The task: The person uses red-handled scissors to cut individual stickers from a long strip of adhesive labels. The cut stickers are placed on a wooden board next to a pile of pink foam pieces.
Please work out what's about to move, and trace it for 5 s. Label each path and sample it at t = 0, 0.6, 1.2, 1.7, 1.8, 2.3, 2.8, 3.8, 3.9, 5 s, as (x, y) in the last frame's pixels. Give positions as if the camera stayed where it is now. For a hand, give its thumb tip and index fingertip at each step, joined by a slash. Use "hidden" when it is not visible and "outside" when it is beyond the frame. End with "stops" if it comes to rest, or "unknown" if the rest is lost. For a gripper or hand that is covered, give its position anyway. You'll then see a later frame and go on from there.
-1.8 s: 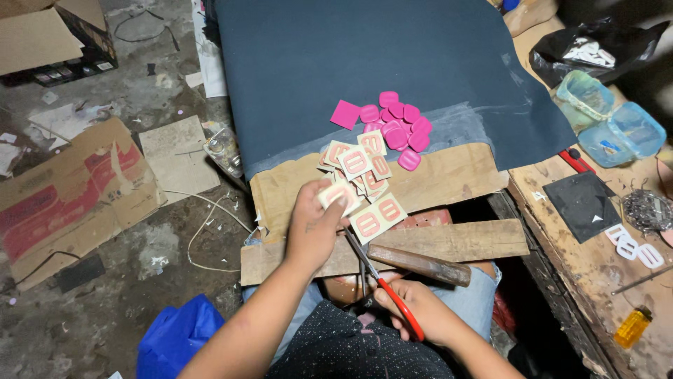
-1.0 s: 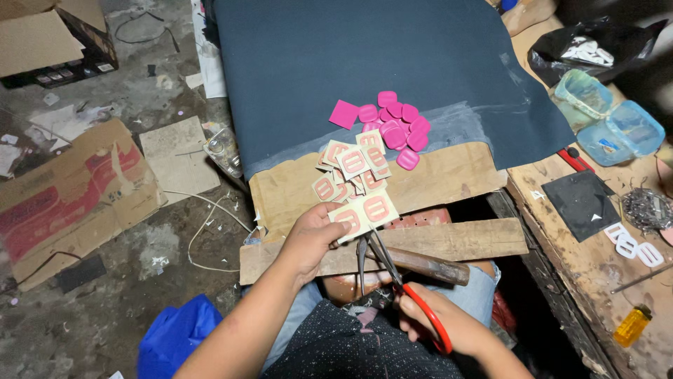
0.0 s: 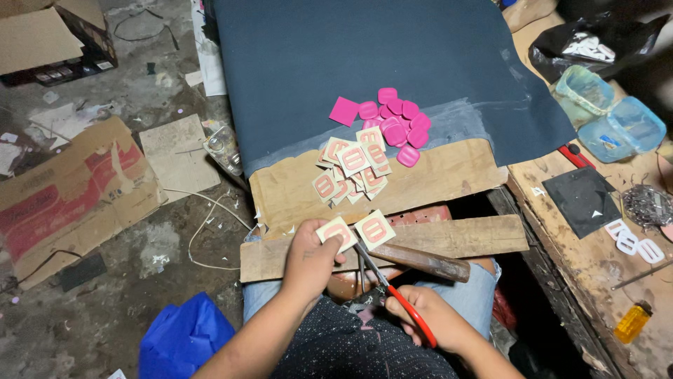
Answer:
red-handled scissors: (389, 288) (403, 314) (423, 317) (447, 223) (447, 222) (439, 223) stops
cream sticker with orange buckle print: (336, 235) (373, 227) (367, 198) (359, 206) (358, 206) (363, 210) stops
left hand: (341, 236)/(334, 222) (375, 241)/(365, 214) (368, 201)/(374, 191) (360, 205)/(359, 180) (357, 207)/(356, 185) (360, 214)/(359, 193) (360, 217)/(357, 195) (360, 219)/(358, 196) (359, 220)/(357, 198) (359, 219)/(355, 189)
right hand: (387, 300)/(396, 315) (404, 342)/(422, 335) (430, 354)/(444, 337) (452, 247)/(471, 239) (458, 242)/(470, 228) (448, 225)/(456, 213) (398, 132)/(394, 115) (377, 157)/(363, 132) (374, 158)/(361, 130) (401, 130)/(397, 122)

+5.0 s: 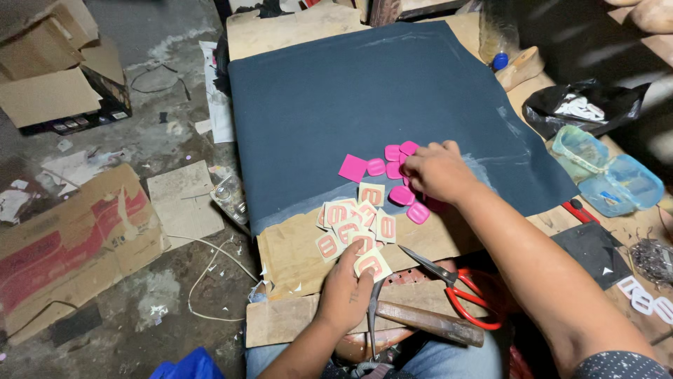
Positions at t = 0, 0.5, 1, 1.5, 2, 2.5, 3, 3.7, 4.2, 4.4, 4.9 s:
red-handled scissors: (451, 279) (451, 279) (451, 279) (451, 279) (448, 274) (443, 311) (418, 328) (429, 342) (419, 310) (419, 299) (422, 299)
cream sticker with orange buckle print: (372, 266) (373, 267) (371, 266) (369, 263) (359, 260) (371, 275) (386, 288) (378, 292) (383, 273) stops
left hand: (367, 272)/(362, 241) (367, 270)/(362, 238) (366, 272)/(362, 242) (366, 268)/(363, 247) (361, 265)/(357, 243) (371, 272)/(378, 257) (389, 285)/(392, 276) (383, 295)/(377, 270) (385, 267)/(382, 257) (385, 260)/(381, 249) (384, 266)/(383, 250)
right hand: (405, 183)/(401, 174) (428, 190)/(421, 174) (433, 196)/(430, 182) (418, 206)/(421, 192) (463, 298)/(468, 271) (432, 326)/(433, 313) (411, 346)/(405, 330) (427, 362)/(423, 353) (416, 326)/(406, 322) (417, 313)/(407, 313) (418, 314)/(410, 314)

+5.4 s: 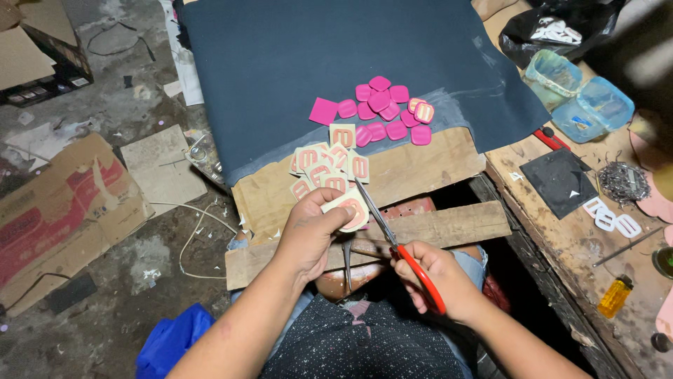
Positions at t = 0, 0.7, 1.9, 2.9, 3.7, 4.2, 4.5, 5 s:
red-handled scissors: (399, 249) (395, 245) (391, 256) (403, 270) (413, 273) (414, 268) (414, 265) (396, 255)
cream sticker with orange buckle print: (348, 212) (350, 215) (347, 222) (349, 242) (350, 235) (310, 128) stops
left hand: (352, 210)/(350, 198) (352, 211)/(353, 199) (349, 219)/(355, 210) (350, 239)/(361, 238) (354, 233)/(360, 222) (309, 126)/(276, 109) (320, 163)/(305, 148) (297, 168)/(286, 154)
right hand: (399, 264)/(393, 264) (394, 260)/(387, 261) (390, 269)/(388, 271) (405, 290)/(413, 290) (416, 287)/(416, 292) (416, 279)/(407, 285) (416, 278)/(407, 284) (395, 268)/(390, 271)

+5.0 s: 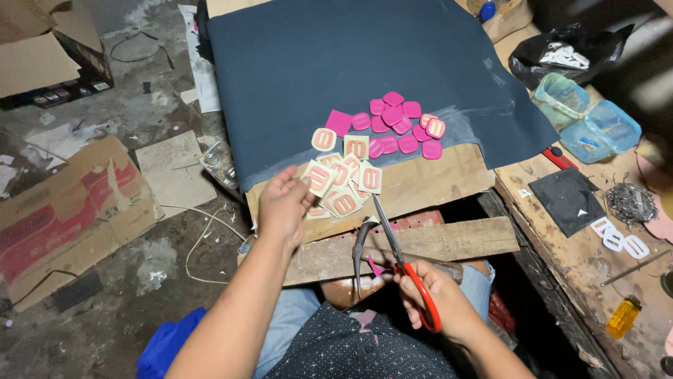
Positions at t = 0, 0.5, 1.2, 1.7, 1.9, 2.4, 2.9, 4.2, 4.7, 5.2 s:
red-handled scissors: (404, 266) (395, 259) (398, 264) (408, 277) (403, 280) (399, 273) (409, 283) stops
cream sticker with orange buckle print: (318, 178) (353, 226) (360, 234) (353, 235) (358, 241) (364, 245) stops
left hand: (309, 177)/(299, 163) (357, 230)/(359, 216) (360, 238)/(365, 218) (353, 236)/(352, 221) (357, 238)/(360, 221) (363, 241)/(360, 221) (355, 243)/(351, 221) (365, 251)/(375, 250) (365, 239)/(371, 239) (367, 246)/(374, 243)
right hand: (402, 280)/(396, 282) (391, 270)/(380, 269) (394, 278)/(386, 280) (408, 293)/(410, 296) (400, 295)/(398, 291) (398, 288)/(387, 285) (410, 299)/(413, 301) (406, 301)/(407, 298) (405, 303)/(407, 301) (402, 297)/(399, 297)

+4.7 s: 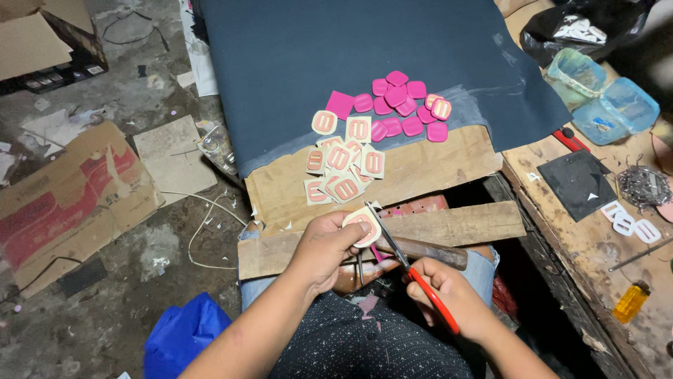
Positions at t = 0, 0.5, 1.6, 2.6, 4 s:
red-handled scissors: (410, 271) (407, 267) (417, 261) (405, 259) (413, 249)
cream sticker with orange buckle print: (362, 227) (364, 231) (344, 145) (322, 123) (322, 123)
cream sticker with orange buckle print: (314, 160) (314, 160) hidden (350, 206) (389, 284)
left hand: (368, 224)/(374, 225) (369, 231)/(377, 228) (342, 141)/(334, 125) (353, 204)/(358, 196) (390, 290)/(389, 279)
right hand: (408, 288)/(410, 286) (405, 282)/(402, 282) (416, 276)/(409, 278) (401, 274)/(394, 270) (400, 281)/(400, 264)

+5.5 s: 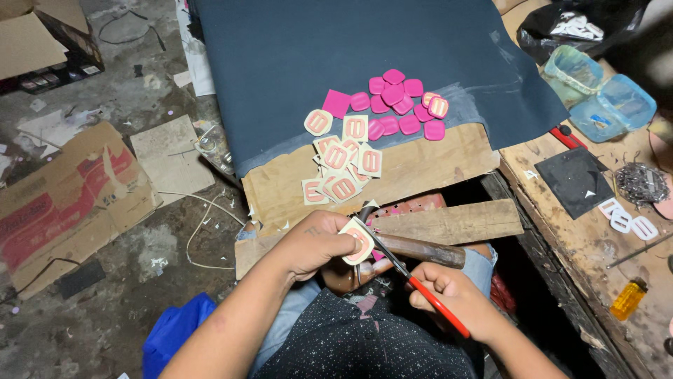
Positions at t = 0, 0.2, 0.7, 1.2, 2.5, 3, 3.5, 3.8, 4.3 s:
red-handled scissors: (410, 278) (408, 273) (399, 263) (407, 274) (398, 266) (405, 269) (422, 263) (421, 266) (414, 262)
cream sticker with orange buckle print: (355, 242) (355, 229) (364, 234) (358, 239) (362, 237) (361, 239) (359, 210) (354, 112) (351, 112)
left hand: (357, 246)/(368, 247) (357, 230)/(362, 228) (367, 233)/(378, 231) (359, 241)/(373, 237) (371, 239)/(380, 234) (368, 243)/(383, 237) (364, 209)/(362, 194) (338, 132)/(318, 112) (340, 199)/(323, 178)
right hand: (410, 298)/(416, 296) (407, 292)/(411, 292) (393, 275)/(388, 270) (405, 289)/(406, 289) (394, 280)/(386, 269) (401, 284)/(398, 280) (420, 274)/(414, 277) (419, 278)/(411, 281) (411, 276)/(405, 279)

